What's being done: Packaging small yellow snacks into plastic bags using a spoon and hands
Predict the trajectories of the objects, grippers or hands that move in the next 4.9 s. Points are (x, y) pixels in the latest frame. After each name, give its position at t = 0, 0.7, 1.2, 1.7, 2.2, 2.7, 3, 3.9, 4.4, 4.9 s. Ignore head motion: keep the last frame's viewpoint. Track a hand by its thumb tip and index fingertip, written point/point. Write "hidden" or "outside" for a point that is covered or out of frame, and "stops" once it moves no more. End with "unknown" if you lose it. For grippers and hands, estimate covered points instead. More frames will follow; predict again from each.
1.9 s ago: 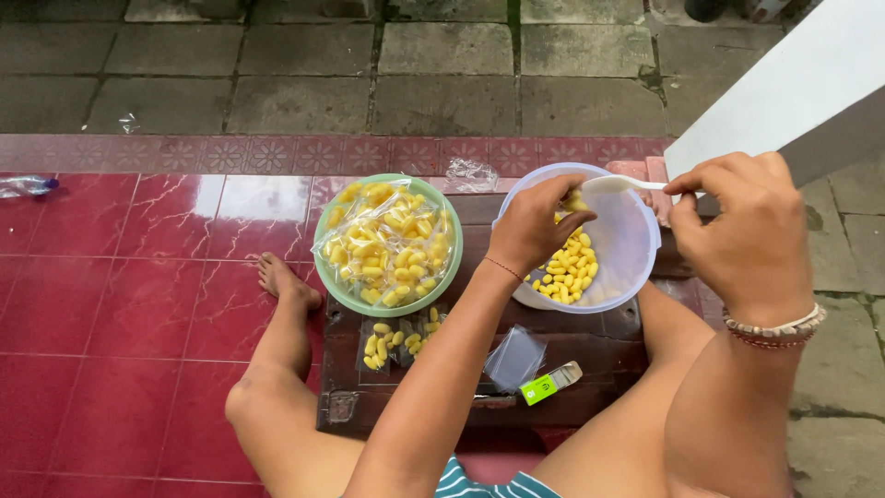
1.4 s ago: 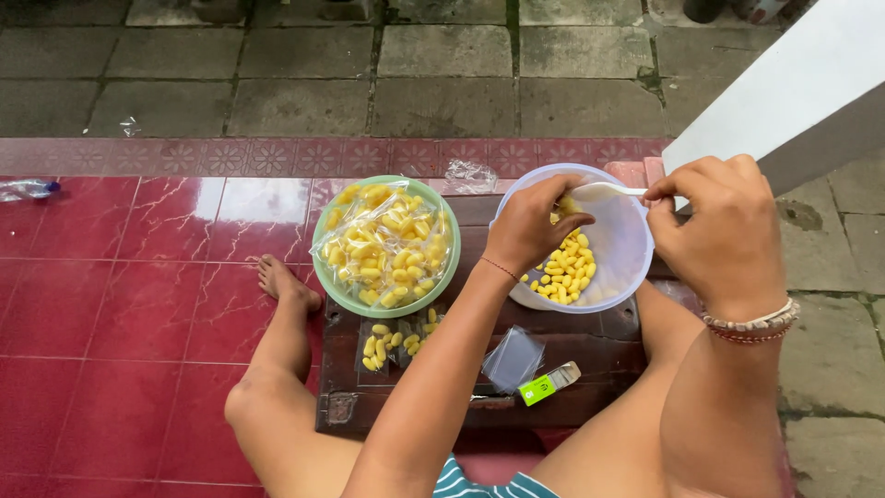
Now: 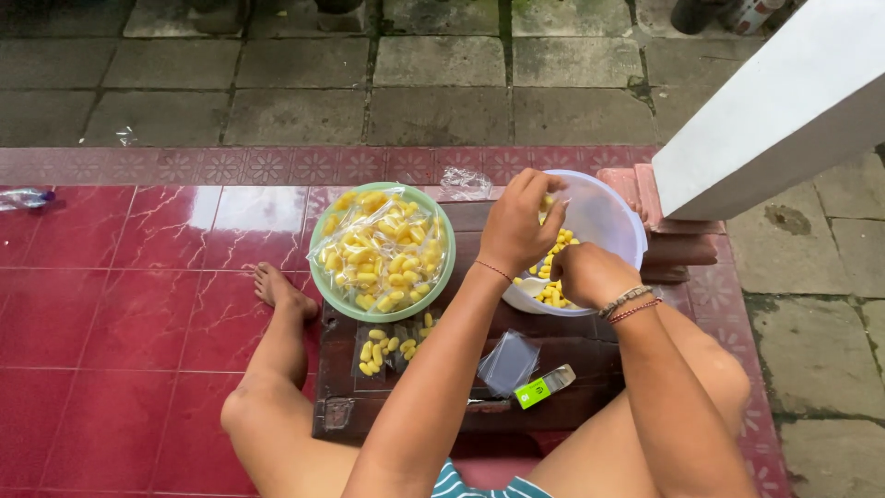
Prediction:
small clear plastic snack bag: (548, 206) (547, 203) (466, 288) (356, 388) (356, 373) stops
small clear plastic snack bag: hidden hidden hidden hidden hidden hidden hidden (517, 362) (519, 363) (531, 337)
left hand: (562, 204)/(564, 187) (580, 212)/(558, 186) (509, 298)/(481, 263) (371, 380)/(363, 378) (366, 376)/(355, 358) (368, 372)/(339, 337) (360, 369)/(330, 338) (502, 367)/(503, 367) (501, 365)/(497, 371) (514, 345)/(521, 324)

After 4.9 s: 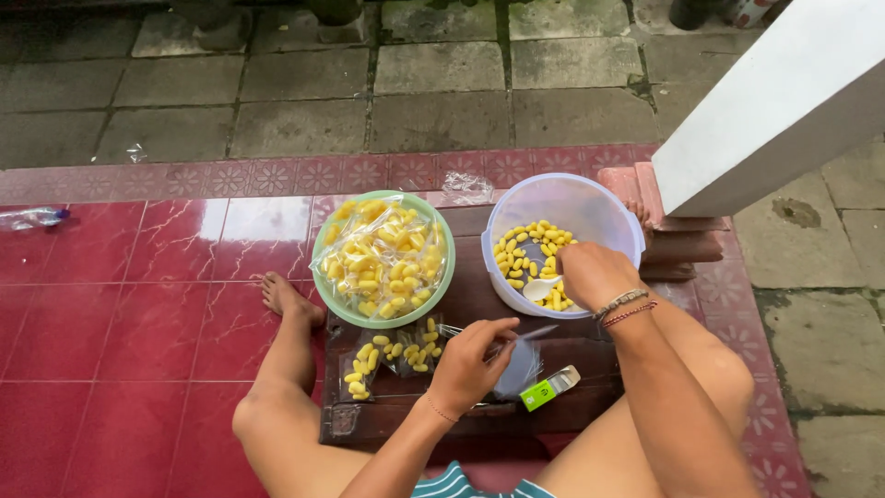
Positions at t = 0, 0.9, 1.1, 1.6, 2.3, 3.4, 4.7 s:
small clear plastic snack bag: (528, 335) (555, 208) (563, 194) (570, 184) (575, 170) (552, 201) (555, 203)
left hand: (512, 344)/(517, 322) (563, 204)/(564, 194) (570, 203)/(564, 195) (576, 209)/(559, 203) (571, 192)/(558, 179) (561, 206)/(553, 203) (553, 209)/(549, 204)

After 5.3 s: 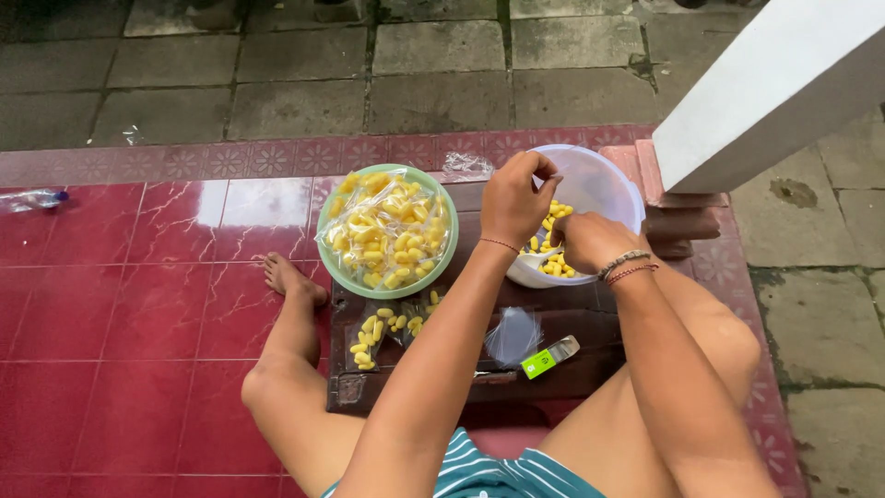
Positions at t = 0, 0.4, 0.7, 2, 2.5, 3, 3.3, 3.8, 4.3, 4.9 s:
white plastic spoon: (543, 256) (545, 257) (544, 261) (543, 237) (575, 222) (650, 155) (636, 157) (634, 156) (616, 177) (542, 260)
right hand: (570, 244)/(557, 245) (569, 247)/(555, 244) (563, 253)/(555, 252) (571, 223)/(558, 228) (616, 204)/(601, 209) (723, 159)/(692, 157) (703, 159)/(675, 157) (696, 162)/(674, 158) (654, 182)/(645, 178) (559, 242)/(549, 247)

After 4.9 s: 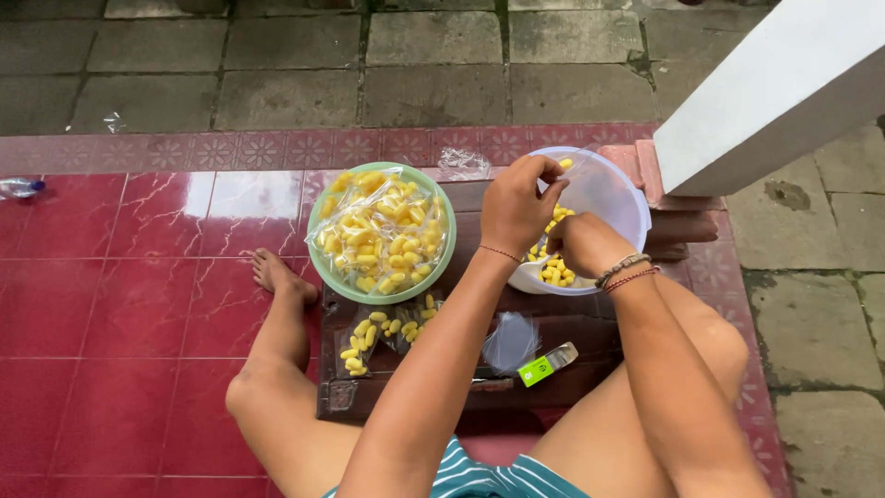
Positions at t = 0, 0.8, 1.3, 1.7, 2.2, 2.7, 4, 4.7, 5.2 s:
white plastic spoon: (541, 266) (540, 256) (551, 247) (602, 228) (650, 173) (646, 169) (620, 165) (628, 172) (577, 222)
small clear plastic snack bag: (566, 166) (565, 164) (565, 163) (567, 166) (570, 176) (565, 178) (561, 185) (555, 172) (554, 176)
left hand: (566, 181)/(559, 176) (563, 180)/(558, 176) (563, 179)/(558, 174) (565, 181)/(557, 177) (571, 190)/(562, 148) (575, 191)/(561, 173) (576, 194)/(554, 177) (565, 175)/(554, 147) (564, 182)/(551, 147)
right hand: (559, 247)/(548, 252) (555, 237)/(560, 241) (575, 227)/(575, 229) (650, 215)/(639, 218) (717, 178)/(700, 176) (708, 178)/(693, 176) (673, 174)/(662, 175) (678, 179)/(676, 180) (561, 225)/(564, 224)

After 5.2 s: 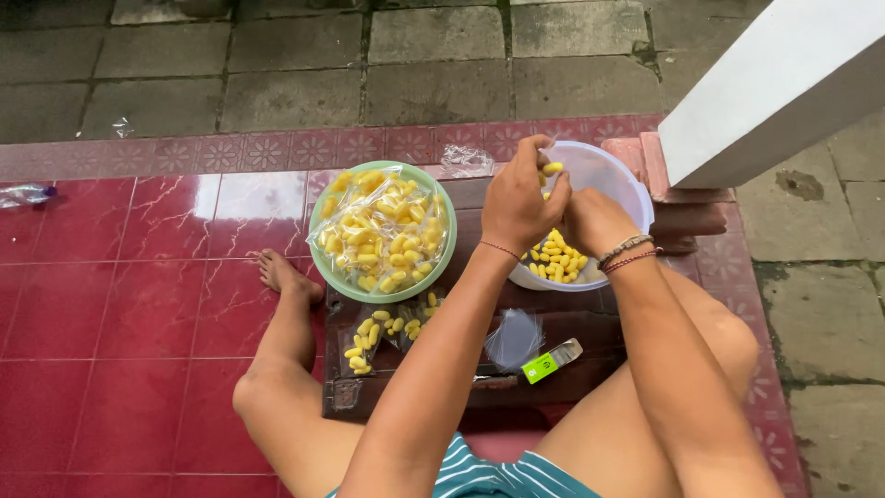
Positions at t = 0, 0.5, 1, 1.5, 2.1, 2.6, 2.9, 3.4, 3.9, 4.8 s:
white plastic spoon: (578, 219) (544, 254) (547, 263) (547, 261) (559, 230) (627, 198) (670, 167) (631, 169) (619, 154) hidden
small clear plastic snack bag: (552, 173) (545, 175) (544, 176) (544, 176) (545, 175) (546, 181) (557, 195) (564, 195) (564, 184) (551, 173)
left hand: (562, 179)/(548, 144) (559, 177)/(546, 146) (558, 176)/(546, 148) (557, 176)/(546, 149) (560, 177)/(547, 144) (559, 180)/(551, 149) (567, 196)/(568, 162) (572, 205)/(578, 165) (574, 198)/(571, 163) (564, 183)/(556, 147)
right hand: (562, 222)/(565, 221) (564, 243)/(559, 245) (575, 250)/(565, 253) (573, 250)/(566, 250) (597, 219)/(575, 220) (694, 198)/(656, 200) (752, 182)/(708, 171) (696, 176)/(664, 170) (694, 171)/(658, 158) (559, 234)/(566, 232)

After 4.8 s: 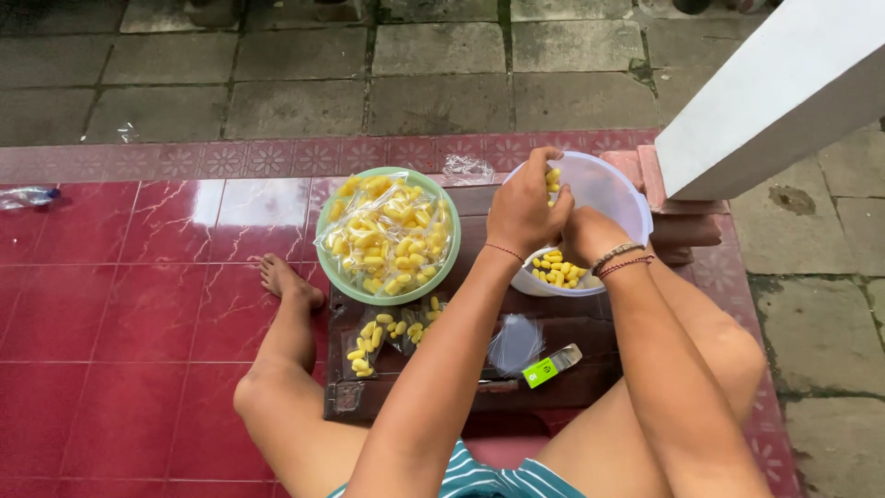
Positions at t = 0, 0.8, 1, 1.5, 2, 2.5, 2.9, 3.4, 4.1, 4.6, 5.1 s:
white plastic spoon: hidden (546, 259) (546, 251) (547, 247) (547, 256) (547, 265) (544, 255) (548, 247) (577, 226) (604, 207) (659, 168)
left hand: (565, 191)/(558, 156) (563, 189)/(557, 154) (563, 189)/(556, 155) (564, 190)/(557, 155) (564, 190)/(558, 155) (563, 189)/(558, 156) (564, 189)/(557, 156) (564, 190)/(557, 156) (564, 187)/(556, 152) (570, 190)/(559, 157) (571, 200)/(572, 168)
right hand: (559, 242)/(566, 239) (571, 246)/(573, 243) (568, 246)/(572, 239) (568, 243)/(570, 240) (569, 249)/(568, 245) (565, 253)/(560, 256) (563, 253)/(565, 247) (560, 240)/(570, 241) (566, 217)/(575, 224) (643, 199)/(641, 207) (720, 165)/(712, 170)

